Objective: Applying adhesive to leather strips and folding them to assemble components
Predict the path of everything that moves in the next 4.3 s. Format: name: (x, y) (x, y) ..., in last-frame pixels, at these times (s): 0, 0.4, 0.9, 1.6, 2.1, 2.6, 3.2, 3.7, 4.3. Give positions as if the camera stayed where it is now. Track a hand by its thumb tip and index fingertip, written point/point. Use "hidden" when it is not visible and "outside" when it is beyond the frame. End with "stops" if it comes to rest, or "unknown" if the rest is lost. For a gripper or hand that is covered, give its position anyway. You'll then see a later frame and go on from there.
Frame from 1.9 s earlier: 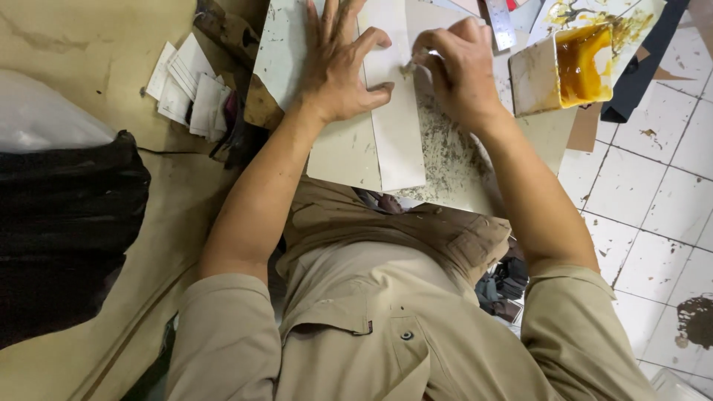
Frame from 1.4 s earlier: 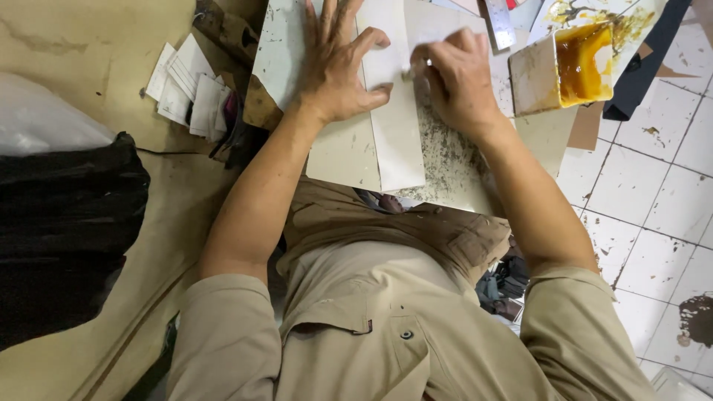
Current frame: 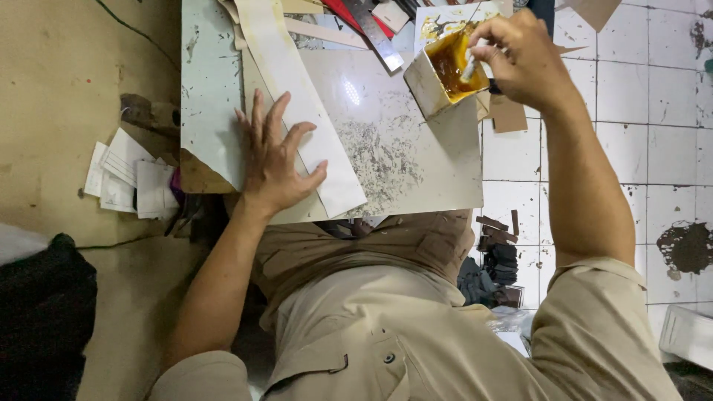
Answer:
long white leather strip: (299, 98) (301, 121) (307, 134) (315, 140) (314, 141) (309, 134) (301, 118) (307, 104) (321, 118)
small white glue applicator stick: (472, 63) (358, 129) (352, 179) (362, 195) (357, 203) (332, 138) (458, 83) (468, 66) (315, 110)
left hand: (322, 160)/(310, 132) (325, 178)/(309, 145) (328, 186)/(310, 148) (336, 196)/(313, 148) (337, 198)/(312, 145) (345, 199)/(310, 143) (341, 202)/(315, 143) (303, 102)/(288, 81) (292, 78)/(244, 42)
right hand: (476, 46)/(472, 50) (360, 117)/(360, 117) (349, 178)/(346, 180) (369, 183)/(362, 188) (353, 203)/(350, 194) (328, 136)/(331, 136) (474, 78)/(468, 75) (468, 54)/(466, 56) (320, 96)/(319, 95)

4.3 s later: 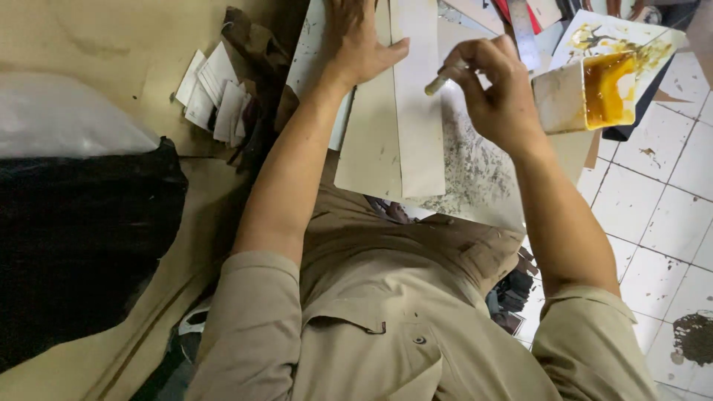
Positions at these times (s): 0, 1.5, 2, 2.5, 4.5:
long white leather strip: (418, 89) (417, 87) (416, 77) (416, 67) (414, 91)
small white glue applicator stick: (441, 80) (408, 143) (412, 150) (404, 99) (412, 121)
right hand: (453, 69)/(454, 66) (417, 132)/(408, 134) (415, 143)/(410, 141) (409, 88)/(405, 98) (414, 115)/(413, 120)

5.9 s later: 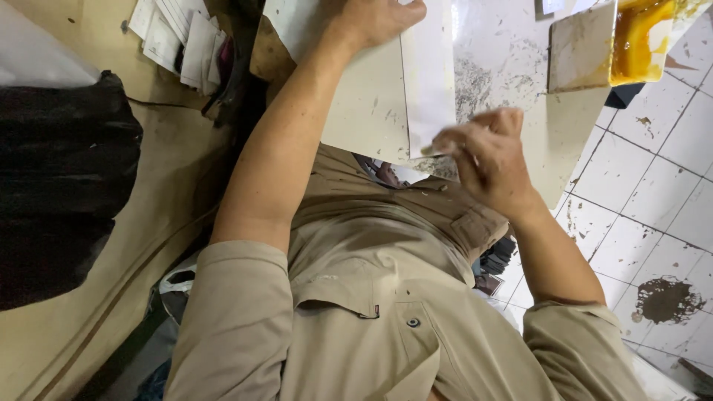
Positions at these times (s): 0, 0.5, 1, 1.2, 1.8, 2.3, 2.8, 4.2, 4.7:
long white leather strip: hidden hidden hidden (429, 48) (425, 59) (425, 15) (425, 0) (420, 71) (421, 62)
small white glue applicator stick: (436, 147) (435, 132) (433, 84) (418, 114) (432, 163) (657, 61) (651, 47) (474, 145) (462, 160)
right hand: (443, 141)/(436, 140) (438, 132)/(434, 129) (434, 78)/(430, 79) (428, 108)/(423, 112) (438, 155)/(432, 151) (684, 54)/(681, 52) (669, 31)/(663, 38) (483, 139)/(476, 143) (465, 155)/(463, 149)

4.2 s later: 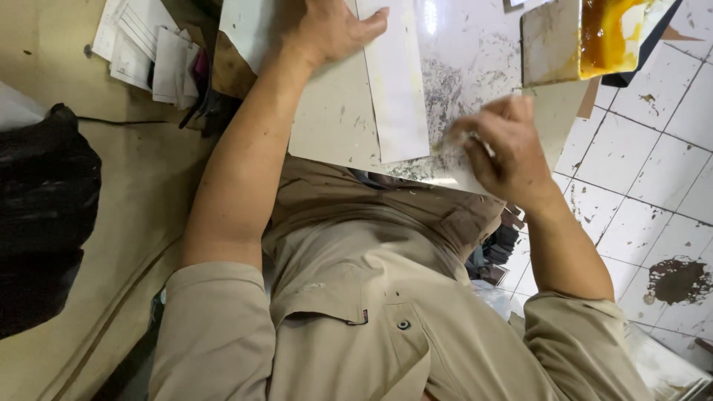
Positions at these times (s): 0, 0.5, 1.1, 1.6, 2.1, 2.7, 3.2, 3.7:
long white leather strip: (394, 67) (393, 58) (391, 46) (396, 5) (393, 3) (397, 7) outside outside
small white glue applicator stick: (446, 141) (435, 157) (441, 152) outside outside outside outside hidden
right hand: (454, 134)/(447, 139) (437, 153)/(434, 146) (448, 154)/(439, 142) outside outside outside outside outside

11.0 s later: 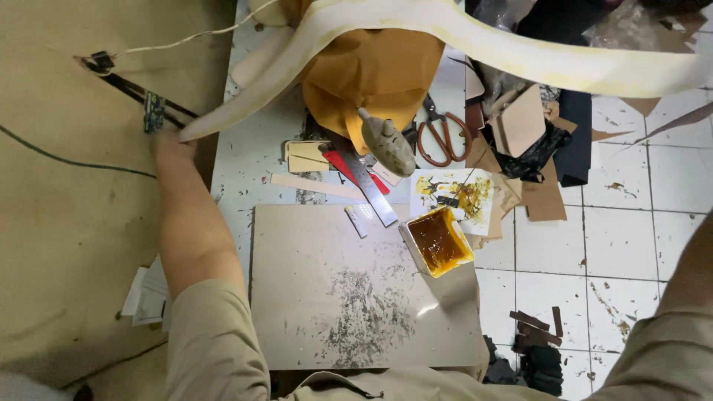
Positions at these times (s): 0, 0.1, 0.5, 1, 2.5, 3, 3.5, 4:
long white leather strip: (418, 13) (422, 14) (382, 19) (288, 88) hidden (193, 142) stops
left hand: (165, 119)/(174, 112) (183, 127)/(191, 119) (193, 143)/(202, 141) (196, 164)/(210, 169) (298, 215)/(266, 188) (332, 253)/(303, 215) (334, 277)/(308, 222) (336, 291)/(320, 228)

